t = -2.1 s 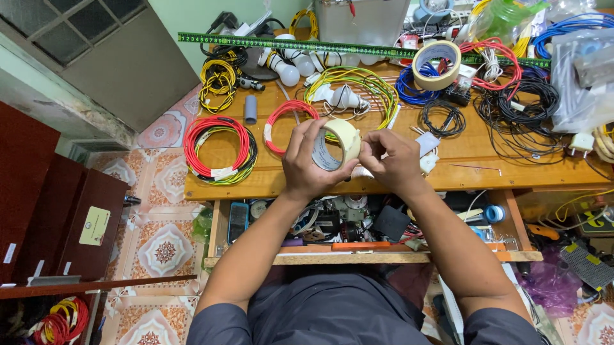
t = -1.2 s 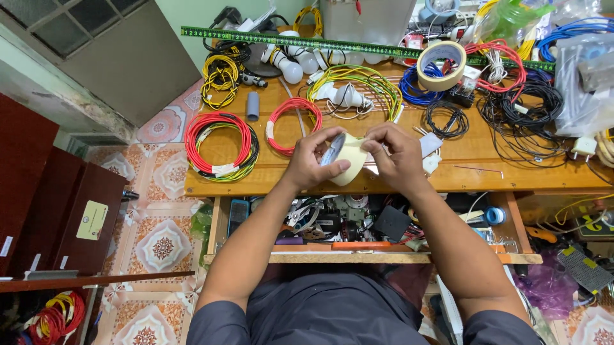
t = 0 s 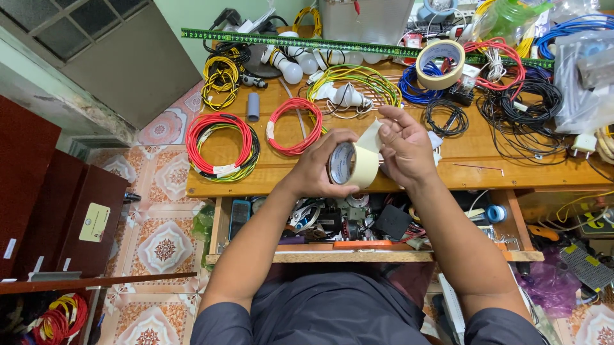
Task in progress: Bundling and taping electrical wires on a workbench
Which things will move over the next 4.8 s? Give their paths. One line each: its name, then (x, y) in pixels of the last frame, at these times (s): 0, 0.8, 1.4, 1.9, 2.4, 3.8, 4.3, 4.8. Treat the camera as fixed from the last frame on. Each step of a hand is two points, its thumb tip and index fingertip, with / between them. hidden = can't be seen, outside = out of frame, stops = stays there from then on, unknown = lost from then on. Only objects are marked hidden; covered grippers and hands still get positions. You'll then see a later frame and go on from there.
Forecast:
cream masking tape roll: (353, 165) (342, 132) (351, 141) (323, 139) (328, 151) (364, 110) (409, 75) (407, 93)
strip of masking tape: (372, 136) hidden hidden (353, 143) (363, 146) (436, 130) (466, 86) (456, 87)
left hand: (358, 192)/(357, 140) (355, 157)/(365, 144) (359, 165)/(348, 123) (350, 149)/(350, 138) (350, 138)/(355, 134) (372, 78)/(371, 79) (430, 91)/(443, 69) (329, 86)/(330, 66)
right hand: (381, 128)/(383, 113) (367, 132)/(374, 111) (373, 134)/(385, 103) (358, 140)/(367, 124) (372, 132)/(381, 121) (430, 124)/(427, 124) (459, 96)/(487, 68) (447, 95)/(477, 67)

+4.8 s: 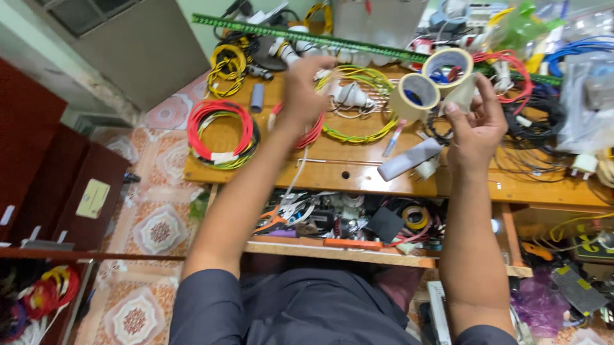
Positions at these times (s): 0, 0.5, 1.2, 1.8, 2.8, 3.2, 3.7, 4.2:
strip of masking tape: (460, 95) (403, 113) (381, 120) (383, 132) (387, 132) (392, 127) (345, 138) (350, 130)
small red wire coil: (296, 125) (295, 120) (336, 124) (355, 158) (357, 156) (345, 156) (345, 165) (348, 165)
left hand: (335, 83)/(338, 62) (292, 103)/(296, 94) (298, 89)/(311, 114) (353, 128)/(339, 155) (350, 133)/(359, 128) (340, 132)/(349, 130) (340, 132)/(351, 146) (349, 148)/(355, 145)
right hand: (452, 102)/(484, 77) (403, 122)/(436, 82) (365, 145)/(365, 118) (363, 158)/(366, 148) (369, 151)/(374, 151) (393, 127)/(413, 84) (351, 145)/(324, 90) (349, 138)/(329, 80)

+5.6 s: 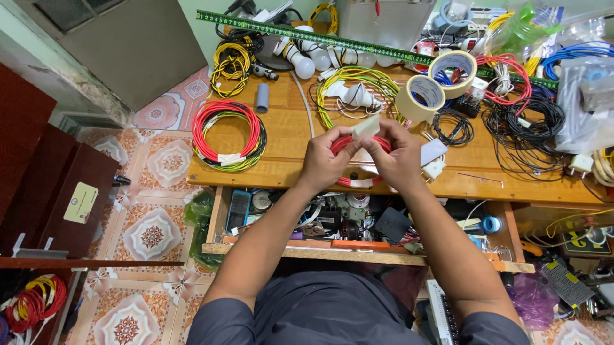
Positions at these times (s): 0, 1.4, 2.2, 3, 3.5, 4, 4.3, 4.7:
strip of masking tape: (366, 128) (358, 137) (360, 142) (358, 151) (356, 156) (356, 147) (359, 144) (359, 143)
small red wire coil: (361, 161) (365, 157) (357, 160) (362, 168) (360, 174) (361, 172) stops
left hand: (364, 142)/(359, 138) (360, 140)/(362, 131) (360, 136)/(364, 130) (366, 141)/(370, 134) (356, 145)/(360, 137) (349, 137)/(359, 136) (360, 161)/(362, 130) (356, 144)/(363, 132)
right hand: (365, 137)/(370, 127) (361, 144)/(361, 127) (367, 138)/(369, 137) (364, 157)/(363, 128) (364, 157)/(361, 128) (363, 148)/(360, 145) (368, 142)/(367, 142) (368, 141)/(369, 140)

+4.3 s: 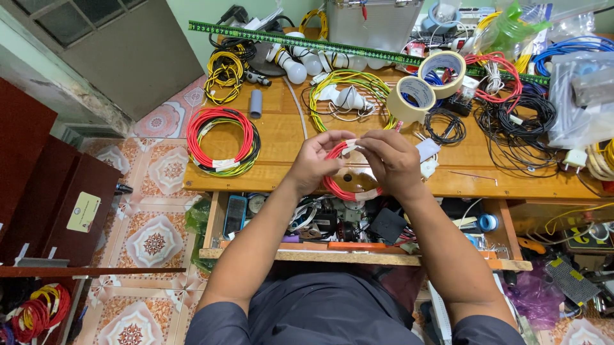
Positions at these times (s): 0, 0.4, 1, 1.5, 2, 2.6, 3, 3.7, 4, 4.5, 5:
strip of masking tape: (350, 146) (350, 144) (349, 142) (349, 145) (348, 146) (351, 150) (352, 166) (344, 151) (348, 148) (354, 137) (347, 147)
left hand: (351, 162)/(353, 131) (347, 146)/(353, 134) (344, 142)/(342, 143) (351, 150)/(348, 141) (346, 146)/(345, 144) (350, 152)/(349, 149) (351, 161)/(344, 173) (336, 148)/(338, 128) (341, 144)/(343, 139) (341, 143)/(344, 136) (349, 146)/(335, 145)
right hand: (358, 144)/(357, 144) (359, 142)/(359, 142) (356, 142)/(357, 141) (355, 142)/(356, 144) (350, 146)/(351, 147) (354, 148)/(357, 147) (358, 158)/(362, 138) (353, 153)/(347, 146) (352, 150)/(345, 141) (365, 135)/(356, 129) (357, 144)/(349, 140)

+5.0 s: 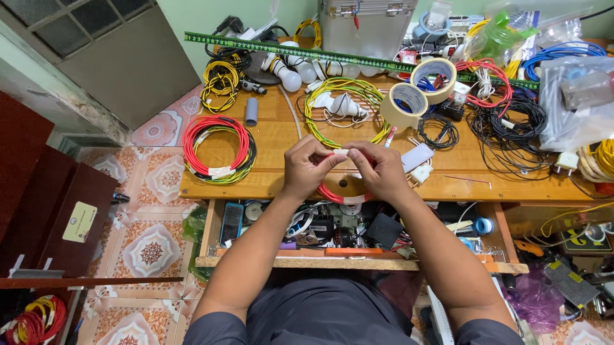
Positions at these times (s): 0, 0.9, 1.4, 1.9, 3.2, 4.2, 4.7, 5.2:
strip of masking tape: (342, 152) (343, 149) (340, 154) (340, 161) (239, 118) (184, 123) stops
small red wire coil: (344, 177) (345, 173) (344, 177) (346, 177) (225, 101) (207, 144) stops
yellow-green wire coil: (347, 114) (347, 114) (347, 114) (347, 114) (347, 114) (349, 95) (390, 44) (374, 65)
white light bulb with socket and wire: (346, 106) (346, 106) (346, 106) (346, 106) (346, 106) (346, 106) (336, 128) (336, 133)
left hand: (343, 152)/(329, 151) (348, 154)/(347, 141) (336, 148)/(337, 150) (339, 158)/(340, 153) (226, 133)/(232, 126) (265, 144)/(260, 131) (333, 137)/(328, 109) (289, 78)/(278, 56)
right hand: (351, 150)/(344, 146) (350, 148)/(345, 141) (344, 156)/(340, 149) (347, 161)/(343, 154) (388, 131)/(380, 118) (377, 105)/(371, 96) (458, 17)/(445, 23) (470, 33)/(450, 40)

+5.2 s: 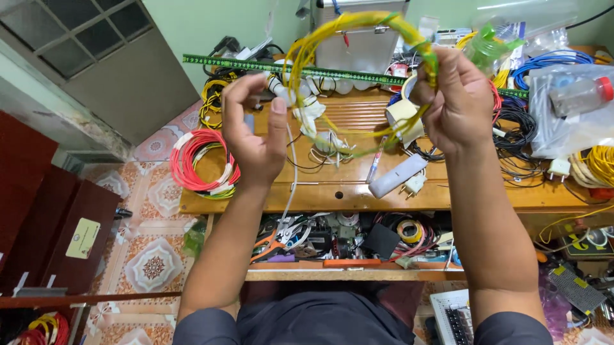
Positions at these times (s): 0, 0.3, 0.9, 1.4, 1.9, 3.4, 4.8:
yellow-green wire coil: (360, 84) (347, 117) (338, 139) (341, 147) (342, 212) (358, 293) (323, 327)
left hand: (276, 100)/(266, 81) (266, 121)/(280, 105) (260, 137)/(277, 132) (259, 147)/(273, 140) (318, 214)/(293, 150) (341, 291)/(345, 274) (333, 285)/(338, 281)
right hand: (447, 54)/(429, 60) (441, 76)/(425, 80) (415, 123)/(412, 98) (421, 133)/(422, 108) (359, 205)/(361, 176) (347, 268)/(336, 280) (363, 265)/(362, 270)

